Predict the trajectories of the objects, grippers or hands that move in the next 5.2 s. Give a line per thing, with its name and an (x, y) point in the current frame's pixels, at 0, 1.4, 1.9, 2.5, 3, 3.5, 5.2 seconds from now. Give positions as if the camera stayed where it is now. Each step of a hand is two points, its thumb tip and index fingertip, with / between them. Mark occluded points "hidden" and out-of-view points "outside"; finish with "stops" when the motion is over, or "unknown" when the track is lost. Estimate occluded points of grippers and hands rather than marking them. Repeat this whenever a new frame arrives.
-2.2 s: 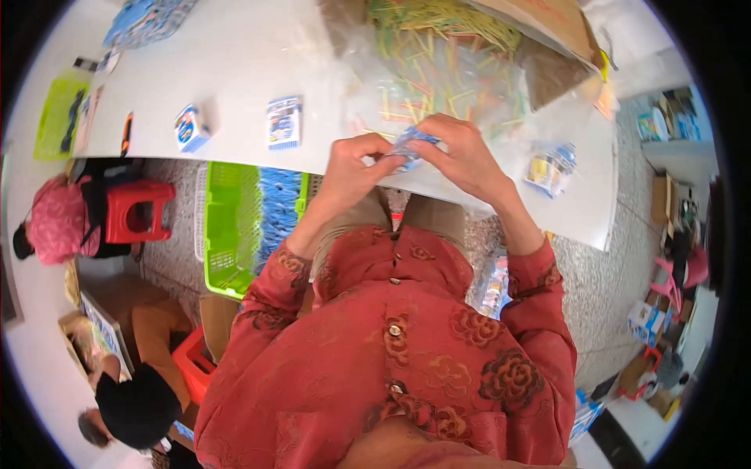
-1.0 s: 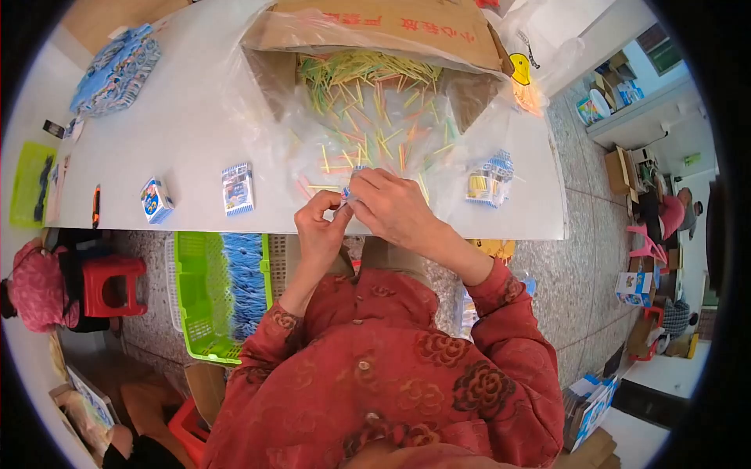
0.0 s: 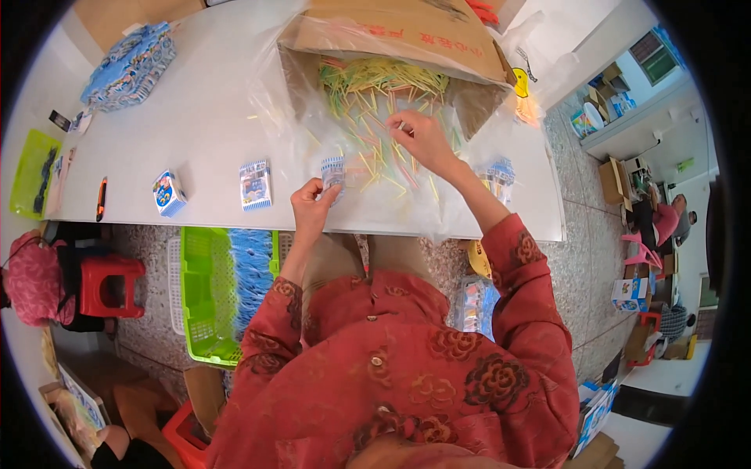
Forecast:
small blue-and-white packet: (333, 175) (338, 198) (329, 190) (373, 178) (385, 180) (386, 177) (379, 161)
bunch of colored candy straws: hidden hidden (407, 126) (428, 135) (423, 146) (418, 147) (401, 149)
left hand: (334, 190)/(333, 189) (336, 208)/(332, 207) (331, 204)/(329, 201) (370, 190)/(365, 189) (382, 192)/(374, 188) (386, 188)/(378, 185) (378, 168)/(378, 162)
right hand: (390, 132)/(388, 123) (354, 75)/(357, 66) (397, 135)/(398, 133) (411, 142)/(408, 142) (407, 153)/(406, 154) (404, 153)/(402, 153) (438, 142)/(419, 141)

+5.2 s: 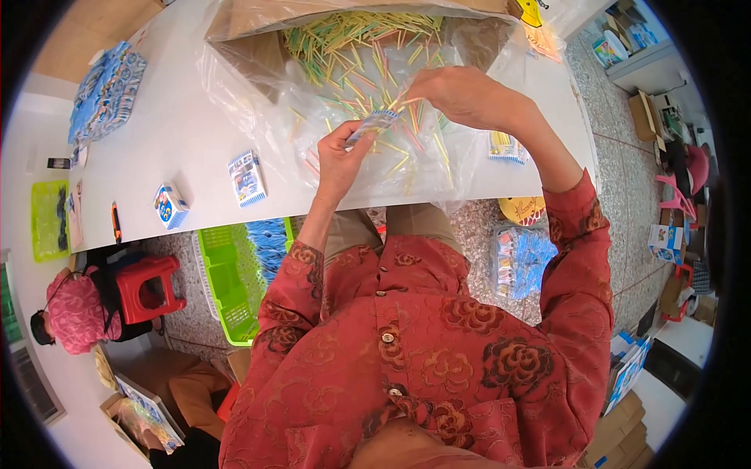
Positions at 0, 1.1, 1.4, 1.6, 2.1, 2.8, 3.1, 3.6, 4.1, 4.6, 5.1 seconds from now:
small blue-and-white packet: (371, 127) (367, 141) (367, 125) (370, 121) (386, 125) (384, 126) (395, 137) (511, 149) (521, 135) (514, 136) (513, 138)
bunch of colored candy straws: (393, 110) (384, 106) (381, 105) (377, 116) (379, 125) (383, 138) (390, 151) (505, 154) hidden hidden hidden
left hand: (371, 135)/(370, 127) (378, 141)/(379, 133) (367, 135)/(368, 126) (368, 134)/(372, 127) (371, 134)/(377, 130) (354, 125)/(377, 122) (380, 147)/(381, 140) (413, 174)/(418, 167) (283, 164)/(276, 157) (240, 174)/(227, 182) (243, 173)/(233, 182)
right hand: (435, 96)/(413, 98) (403, 103)/(368, 92) (394, 90)/(376, 76) (394, 93)/(388, 92) (397, 97)/(389, 94) (405, 120)/(399, 112) (403, 146)/(403, 132) (510, 147)/(509, 137) (520, 130)/(530, 119) (513, 145)/(513, 130) (484, 142)/(473, 134)

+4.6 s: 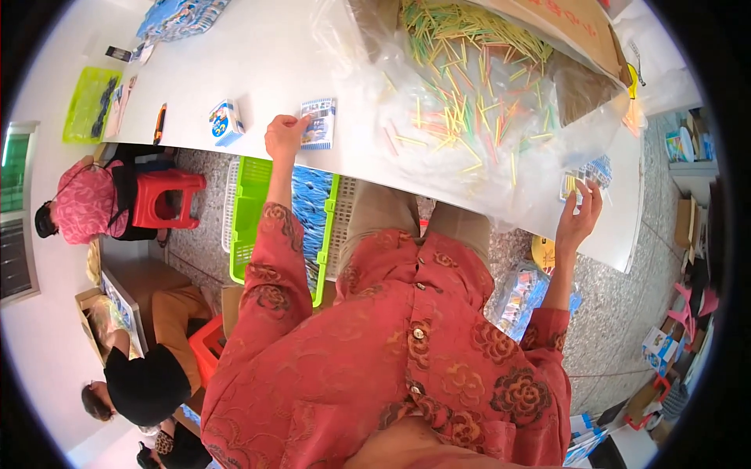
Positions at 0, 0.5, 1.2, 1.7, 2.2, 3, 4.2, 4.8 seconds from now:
small blue-and-white packet: (318, 123) (318, 123) (314, 121) (317, 123) (318, 121) (376, 140) (437, 164) (441, 170)
left hand: (308, 118)/(291, 122) (311, 119)/(297, 124) (297, 113)/(293, 113) (299, 113)/(295, 115) (307, 116)/(297, 120) (355, 133)/(354, 143) (429, 165)/(420, 166) (433, 179)/(430, 173)
right hand: (573, 195)/(579, 182) (552, 181)/(546, 170) (488, 181)/(476, 171) (447, 197)/(443, 179) (446, 196)/(441, 180) (441, 153)/(439, 127) (455, 168)/(454, 152) (448, 186)/(448, 176)

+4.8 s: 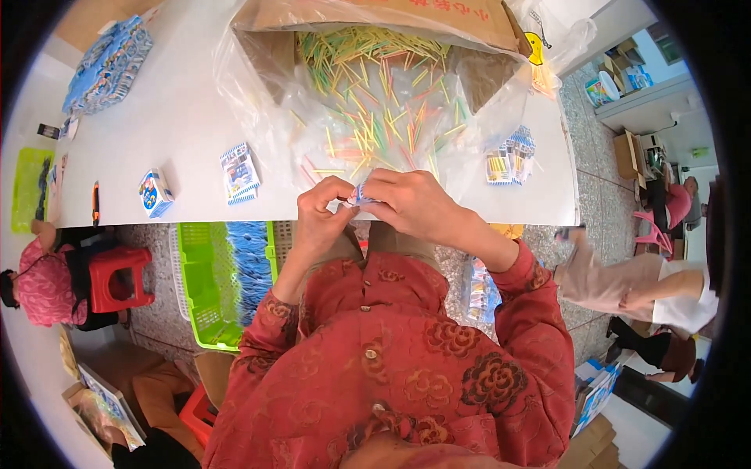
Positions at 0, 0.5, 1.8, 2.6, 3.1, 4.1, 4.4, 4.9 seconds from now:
small blue-and-white packet: (359, 195) (340, 190) (345, 179) (341, 173) (345, 165) (373, 169) (375, 166) (378, 149)
bunch of colored candy straws: hidden hidden hidden (395, 51) (403, 133) (419, 143) (412, 162) (404, 122)
left hand: (357, 204)/(352, 199) (346, 189)/(341, 185) (345, 190)/(338, 190) (340, 186)/(335, 187) (345, 179)/(341, 178) (364, 184)/(361, 180) (370, 183)/(366, 182) (377, 163)/(374, 152)
right hand: (370, 207)/(368, 198) (351, 190)/(349, 186) (355, 62)/(344, 44) (381, 63)/(382, 63) (395, 137)/(400, 135) (399, 152)/(398, 142) (398, 170)/(396, 159) (390, 135)/(388, 135)

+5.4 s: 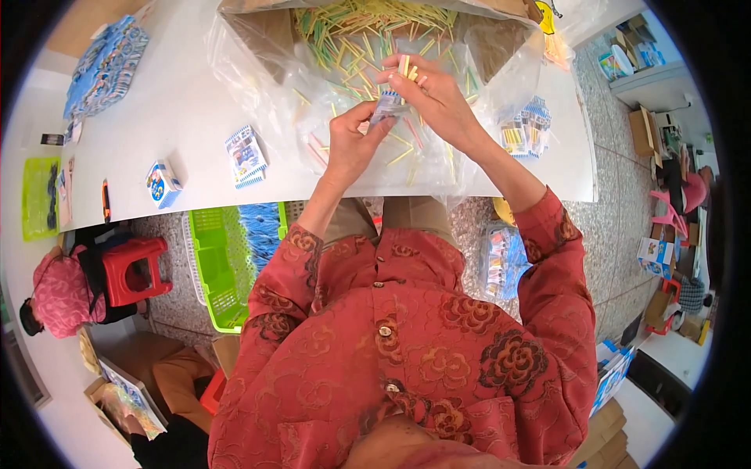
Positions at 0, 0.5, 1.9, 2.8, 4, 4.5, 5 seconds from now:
small blue-and-white packet: (386, 106) (380, 109) (401, 118) (519, 142) (510, 142) stops
small blue-and-white packet: (246, 154) (246, 154) (246, 154) (246, 154) (247, 150) (236, 149) (314, 169)
bunch of colored candy straws: (405, 75) (386, 88) (394, 128) hidden hidden hidden hidden
left hand: (390, 123)/(389, 111) (382, 121)/(385, 110) (379, 122)/(378, 115) (306, 143)/(305, 137) (235, 151)/(228, 158) (218, 154)/(216, 154) (289, 168)/(290, 171)
right hand: (394, 80)/(380, 80) (389, 75)/(370, 77) (414, 111)/(412, 110) (516, 137)/(515, 133) (477, 146)/(467, 140) (444, 154)/(434, 150) (356, 151)/(344, 129)

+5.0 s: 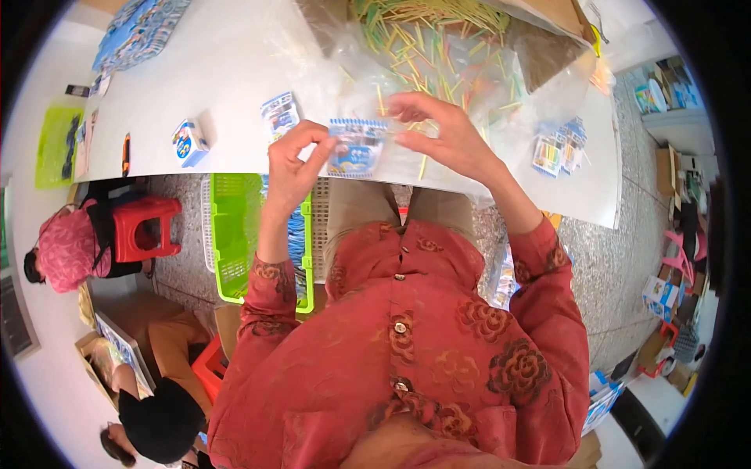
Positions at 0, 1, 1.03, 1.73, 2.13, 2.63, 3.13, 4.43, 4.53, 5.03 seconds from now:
small blue-and-white packet: (356, 147) (405, 136) (406, 135) (389, 126) (377, 127) (386, 139) (392, 137) (386, 127) (385, 126) (417, 131)
bunch of yellow candy straws: hidden hidden hidden hidden hidden hidden hidden (462, 78) (455, 93) (474, 89)
left hand: (330, 141)/(330, 145) (394, 154)/(386, 156) (395, 154)/(387, 156) (395, 137)/(390, 134) (380, 141)/(378, 140) (384, 154)/(382, 149) (386, 154)/(384, 148) (384, 143)/(379, 141) (382, 142)/(377, 141) (408, 145)/(406, 142)
right hand: (402, 135)/(393, 112) (426, 151)/(421, 130) (425, 154)/(419, 134) (403, 130)/(409, 128) (442, 46)/(438, 38) (441, 22)/(445, 17) (440, 20)/(446, 14) (461, 75)/(460, 69) (451, 93)/(451, 84) (480, 87)/(474, 80)

